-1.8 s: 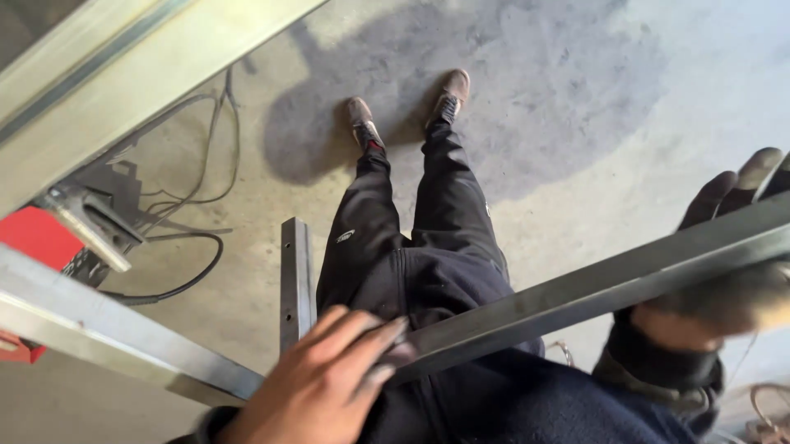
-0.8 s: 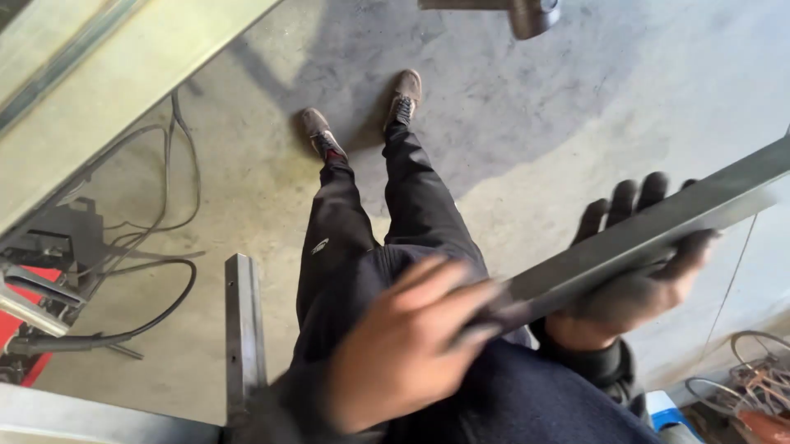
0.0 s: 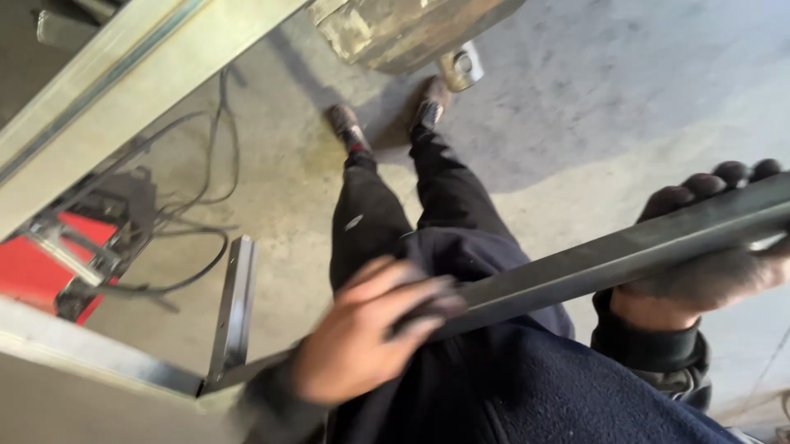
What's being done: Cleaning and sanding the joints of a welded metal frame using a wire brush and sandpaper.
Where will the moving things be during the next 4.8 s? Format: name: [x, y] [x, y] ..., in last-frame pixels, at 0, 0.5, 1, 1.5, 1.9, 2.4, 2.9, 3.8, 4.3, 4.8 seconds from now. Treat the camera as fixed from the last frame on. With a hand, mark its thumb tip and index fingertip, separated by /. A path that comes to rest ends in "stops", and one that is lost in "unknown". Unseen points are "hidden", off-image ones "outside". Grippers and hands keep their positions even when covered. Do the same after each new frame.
folded piece of sandpaper: [438, 305] [431, 313] [511, 301] [423, 323] [416, 318] [523, 259] [559, 253] [625, 216] [560, 240] [734, 191]
left hand: [436, 325]/[449, 286] [433, 332]/[436, 296] [502, 314]/[508, 283] [410, 334]/[415, 313] [414, 335]/[417, 301] [515, 275]/[531, 241] [550, 270]/[567, 227] [625, 236]/[638, 202] [559, 259]/[576, 231] [723, 215]/[750, 171]
right hand: outside/[778, 173] outside/[759, 185] [773, 215]/[747, 185] [780, 228]/[755, 198] [770, 226]/[744, 193] outside/[778, 176] outside outside/[781, 142] outside/[787, 145] outside

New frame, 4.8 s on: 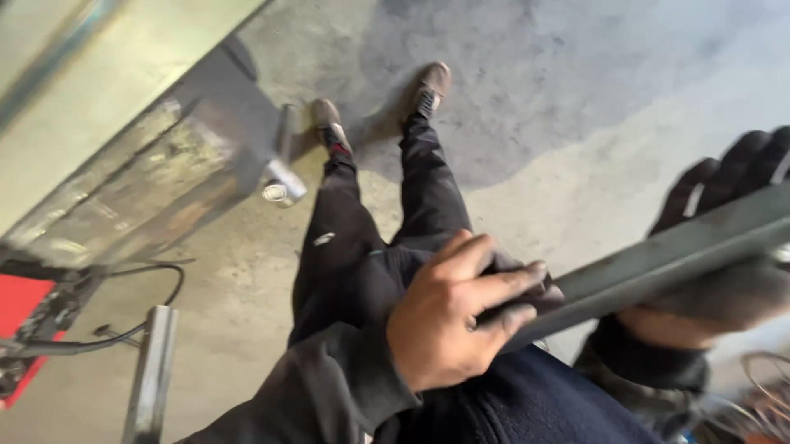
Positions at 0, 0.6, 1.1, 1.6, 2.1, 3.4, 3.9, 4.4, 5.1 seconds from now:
folded piece of sandpaper: [533, 291] [510, 316] [672, 296] [543, 350] [620, 331] [783, 257] outside [754, 296] outside
left hand: [525, 315]/[544, 271] [507, 351]/[527, 303] [655, 300]/[674, 265] [539, 348]/[546, 337] [615, 325]/[604, 310] [767, 292]/outside outside [719, 315]/[787, 285] outside

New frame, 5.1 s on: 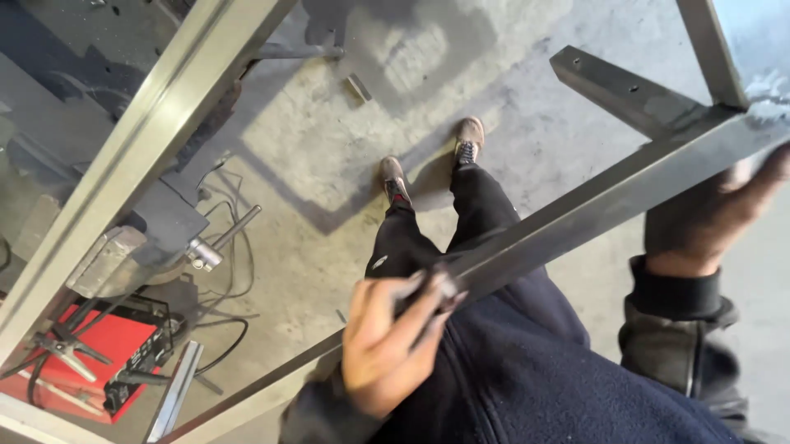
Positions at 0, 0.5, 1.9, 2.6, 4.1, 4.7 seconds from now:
folded piece of sandpaper: [442, 289] [562, 208] [651, 175] [670, 136] [614, 144] [500, 195]
left hand: [443, 313]/[443, 280] [572, 217]/[572, 177] [638, 183]/[670, 139] [678, 155]/[692, 104] [624, 174]/[645, 121] [500, 207]/[522, 201]
right hand: [786, 167]/[720, 98] outside/[777, 77] outside/[787, 35] outside/[766, 56] outside outside

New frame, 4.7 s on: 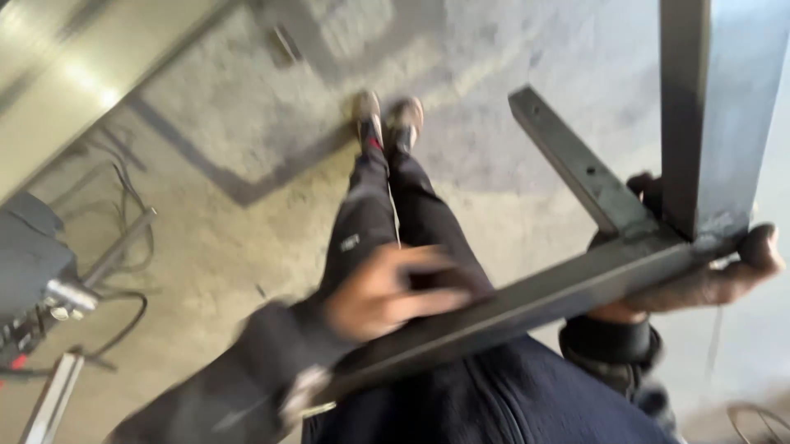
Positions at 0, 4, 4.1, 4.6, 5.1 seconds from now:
folded piece of sandpaper: [454, 287] [272, 343] [219, 341] [12, 428] outside
left hand: [454, 306]/[476, 295] [277, 354]/[289, 332] [225, 354]/[237, 326] [30, 440]/outside outside
right hand: [736, 236]/[751, 220] [464, 427]/[472, 347] [400, 420]/[404, 340] outside outside

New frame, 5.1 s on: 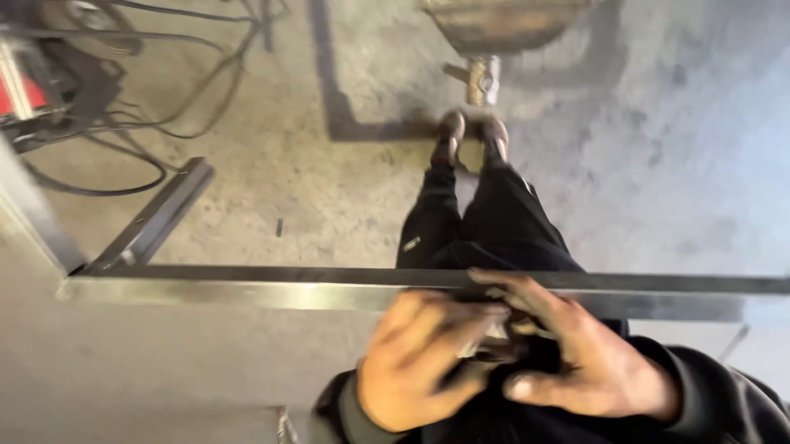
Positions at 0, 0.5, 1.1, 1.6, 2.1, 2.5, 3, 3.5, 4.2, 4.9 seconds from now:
folded piece of sandpaper: [496, 335] [636, 263] [656, 129] [580, 166] [321, 236] [304, 246] [301, 245] [341, 270] [628, 284] [785, 288]
left hand: [484, 369]/[494, 313] [509, 338]/[463, 306] [626, 332]/[575, 275] [337, 309]/[302, 280] outside [10, 26]/outside outside outside outside [424, 45]/outside
right hand: [513, 393]/[480, 277] [631, 274]/[601, 241] [657, 114]/[634, 100] [564, 153]/[554, 135] [298, 245]/[304, 219] [273, 242]/[294, 226] [267, 234]/[289, 222] [303, 255]/[321, 243] [576, 266]/[601, 251] [735, 301]/[759, 272]

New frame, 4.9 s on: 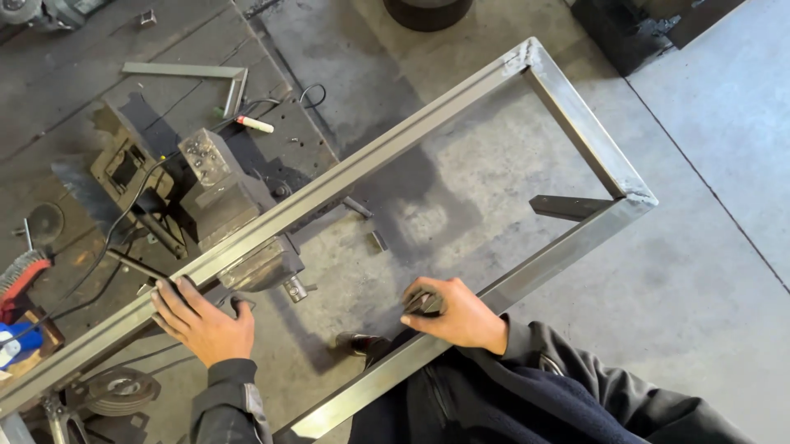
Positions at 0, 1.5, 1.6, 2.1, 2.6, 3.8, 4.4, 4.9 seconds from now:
folded piece of sandpaper: [423, 302] [579, 369] [584, 374] outside [721, 433] [694, 347] [482, 300] [463, 285]
left hand: [235, 302]/[180, 277] [336, 393]/[327, 411] [338, 384]/[326, 397] outside outside [374, 367]/[369, 317] [366, 387]/[383, 356] [319, 404]/[312, 433]
right hand: [408, 322]/[406, 303] [567, 378]/[570, 380] [572, 383]/[575, 386] outside [711, 437]/[704, 427] [665, 348]/[668, 334] [478, 303]/[469, 292] [455, 284]/[448, 282]

